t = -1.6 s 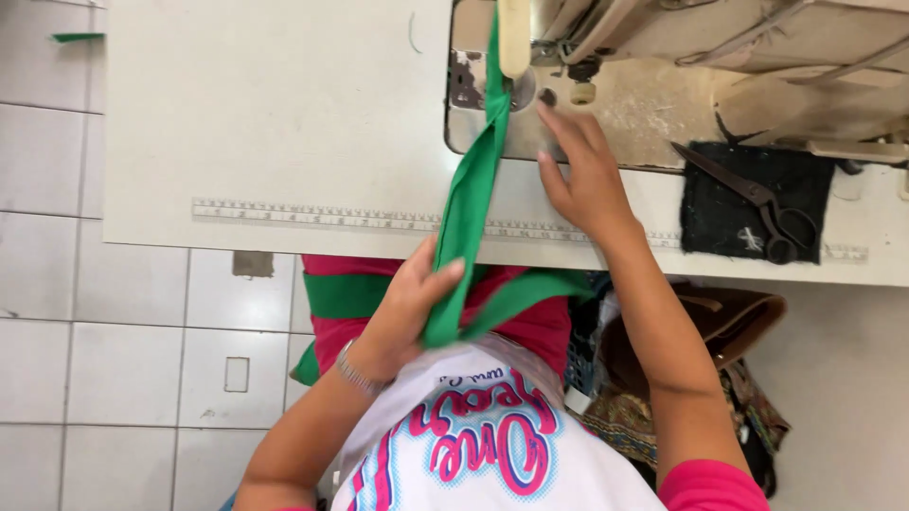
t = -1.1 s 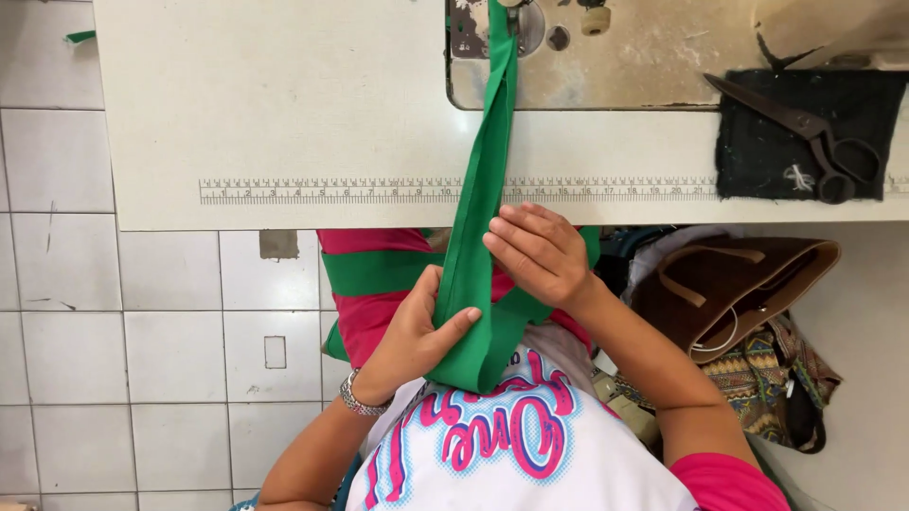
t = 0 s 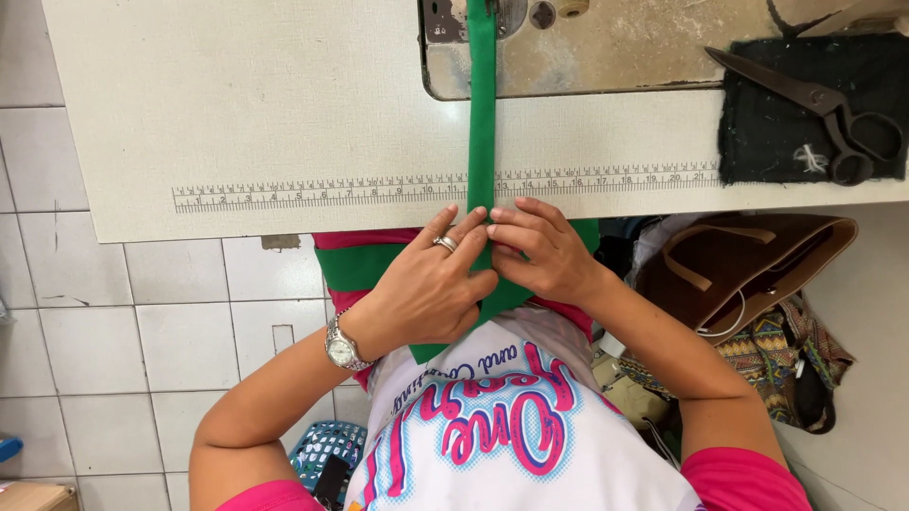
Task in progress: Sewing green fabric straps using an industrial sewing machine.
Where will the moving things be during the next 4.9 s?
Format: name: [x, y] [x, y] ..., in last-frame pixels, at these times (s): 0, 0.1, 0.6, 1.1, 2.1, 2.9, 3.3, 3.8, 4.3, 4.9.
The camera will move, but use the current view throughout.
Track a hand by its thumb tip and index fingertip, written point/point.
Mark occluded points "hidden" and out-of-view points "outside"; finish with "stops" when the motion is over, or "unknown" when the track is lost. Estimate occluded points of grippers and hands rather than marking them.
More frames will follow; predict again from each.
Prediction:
green fabric strap: [481, 192] [483, 188] [486, 179] [483, 159] [475, 121] [461, 138] [434, 208] [462, 215] [479, 194] [481, 180]
left hand: [476, 296]/[475, 283] [477, 295]/[478, 283] [496, 133]/[496, 88] [504, 115]/[501, 67] [498, 61]/[484, 44] [440, 179]/[448, 165] [398, 290]/[400, 285] [434, 286]/[425, 290] [468, 297]/[477, 283] [471, 232]/[480, 220]
right hand: [495, 243]/[492, 254] [490, 241]/[493, 253] [488, 239]/[495, 248] [489, 216]/[488, 221] [489, 87]/[482, 91] [494, 75]/[476, 48] [453, 228]/[453, 208] [461, 233]/[455, 231] [490, 235]/[492, 238] [481, 233]/[485, 236]

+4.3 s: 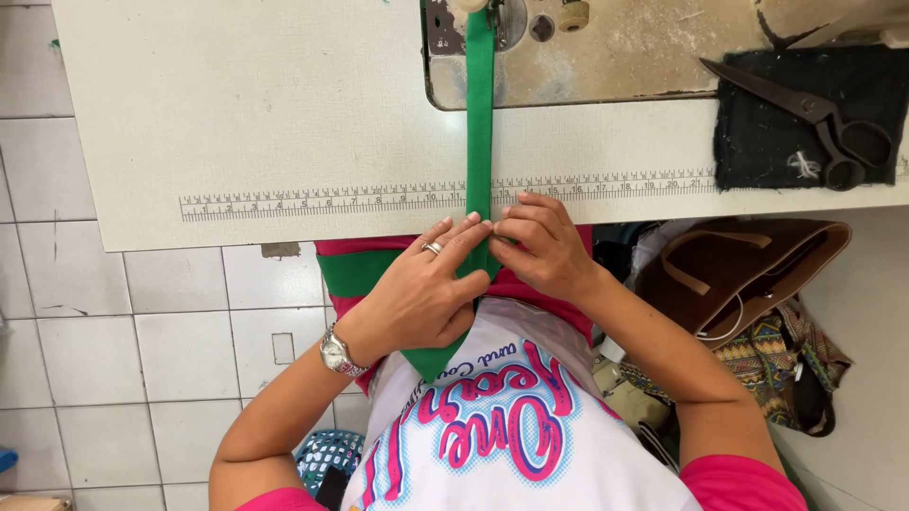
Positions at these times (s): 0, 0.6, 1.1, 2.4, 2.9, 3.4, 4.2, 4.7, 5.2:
green fabric strap: [479, 199] [481, 184] [494, 169] [472, 132] [456, 171] [461, 200] [483, 175] [483, 161] [490, 150]
left hand: [469, 300]/[478, 286] [471, 235]/[480, 223] [500, 154]/[505, 105] [476, 70]/[480, 35] [461, 243]/[444, 210] [466, 261]/[457, 251] [480, 264]/[485, 247] [482, 220]/[485, 206] [505, 124]/[504, 71]
right hand: [490, 238]/[492, 241] [481, 236]/[485, 239] [502, 222]/[507, 227] [488, 72]/[481, 78] [487, 117]/[480, 77] [473, 222]/[459, 221] [486, 225]/[489, 225] [488, 223]/[486, 230] [499, 212]/[494, 216]

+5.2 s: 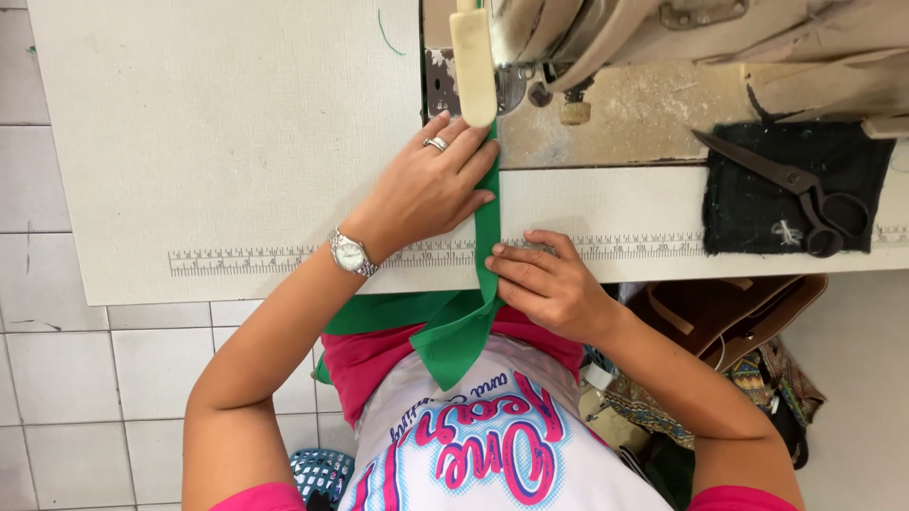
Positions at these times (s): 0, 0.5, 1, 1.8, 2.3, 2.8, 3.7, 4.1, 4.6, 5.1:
green fabric strap: [487, 220] [484, 193] [473, 193] [479, 204] [473, 195] [472, 230] [481, 223] [482, 217] [493, 211] [488, 188]
left hand: [502, 194]/[502, 142] [498, 164]/[488, 127] [496, 151]/[508, 83] [492, 145]/[486, 130] [481, 151]/[475, 126] [471, 307]/[448, 259] [481, 312]/[484, 296] [479, 311]/[481, 295] [488, 172]/[498, 137] [502, 156]/[497, 118]
right hand: [495, 285]/[489, 284] [490, 237]/[482, 235] [489, 179]/[487, 184] [494, 151]/[492, 156] [492, 143]/[484, 132] [502, 227]/[497, 205] [482, 294]/[482, 288] [488, 287]/[485, 285] [505, 277]/[503, 283] [498, 243]/[496, 249]

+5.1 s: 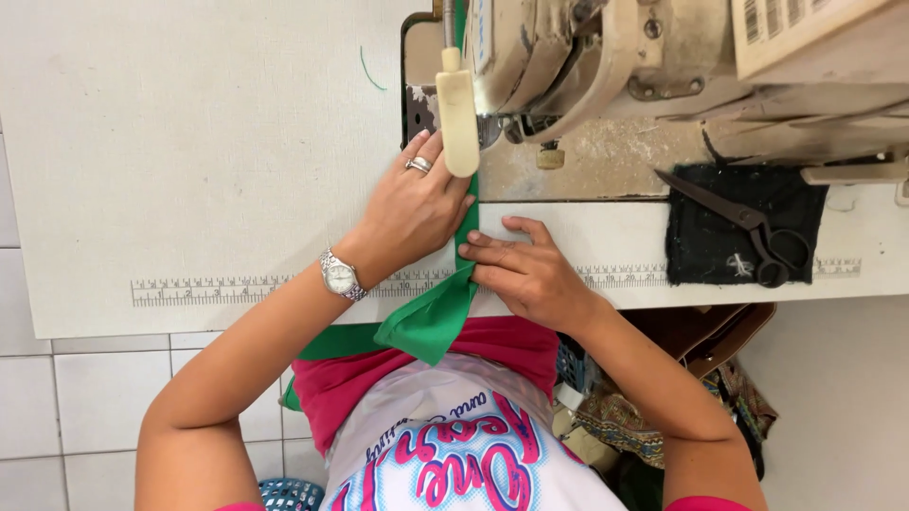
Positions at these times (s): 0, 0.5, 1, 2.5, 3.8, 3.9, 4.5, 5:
green fabric strap: [467, 220] [448, 232] [435, 207] [447, 267] [464, 246] [464, 244] [467, 226] [467, 229]
left hand: [481, 190]/[476, 154] [478, 201]/[463, 160] [460, 154]/[449, 140] [448, 338]/[436, 304] [455, 359]/[464, 325] [459, 368]/[464, 327] [456, 306]/[463, 285] [473, 198]/[478, 171]
right hand: [477, 274]/[474, 279] [471, 226]/[468, 229] [467, 178]/[460, 180] [459, 352]/[451, 355] [469, 336]/[470, 345] [474, 350]/[472, 347] [495, 284]/[470, 280] [494, 275]/[472, 277]

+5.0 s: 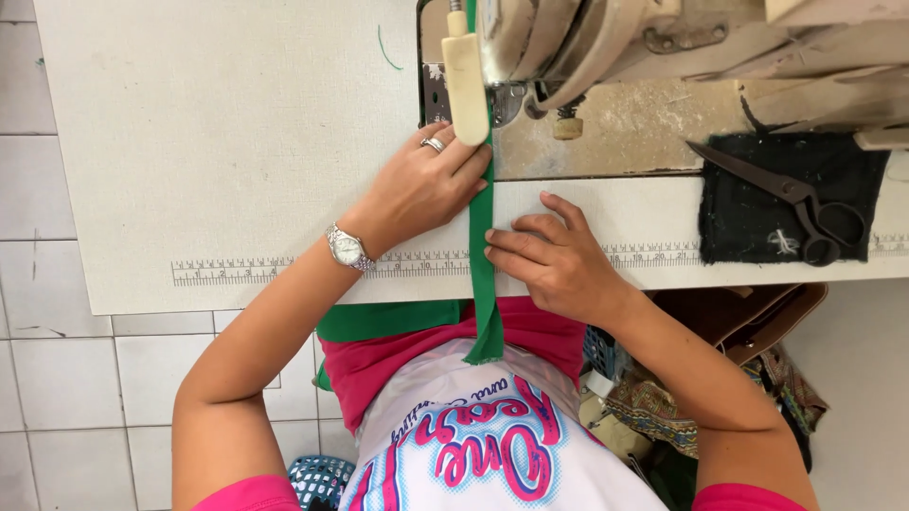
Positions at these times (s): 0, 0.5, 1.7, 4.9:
green fabric strap: [481, 206] [482, 183] [481, 178] [483, 145]
left hand: [488, 175]/[493, 147] [485, 157]/[482, 143] [468, 155]/[476, 128] [487, 213]/[486, 207]
right hand: [509, 252]/[488, 254] [508, 223]/[485, 219] [517, 163]/[485, 154] outside

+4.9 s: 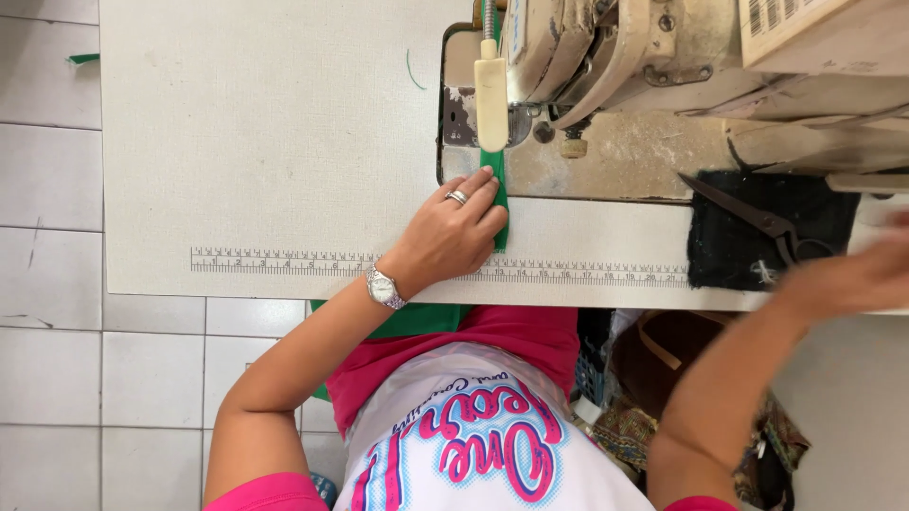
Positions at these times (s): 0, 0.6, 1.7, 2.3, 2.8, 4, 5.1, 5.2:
green fabric strap: [493, 160] [497, 174] [501, 170] [501, 168] [502, 187] [495, 169] [490, 51] [490, 44]
left hand: [492, 223]/[491, 218] [491, 246]/[481, 248] [508, 248]/[505, 245] [503, 248]/[506, 237] [502, 178]/[512, 151] [506, 181]/[499, 146] [482, 177]/[492, 152] [479, 169]/[496, 141]
right hand: [907, 236]/[893, 224] [494, 266]/[493, 237] [499, 262]/[497, 257] [516, 269]/[502, 257] [514, 267]/[500, 257] [510, 202]/[495, 179] [503, 190]/[504, 173] [504, 188]/[501, 164]

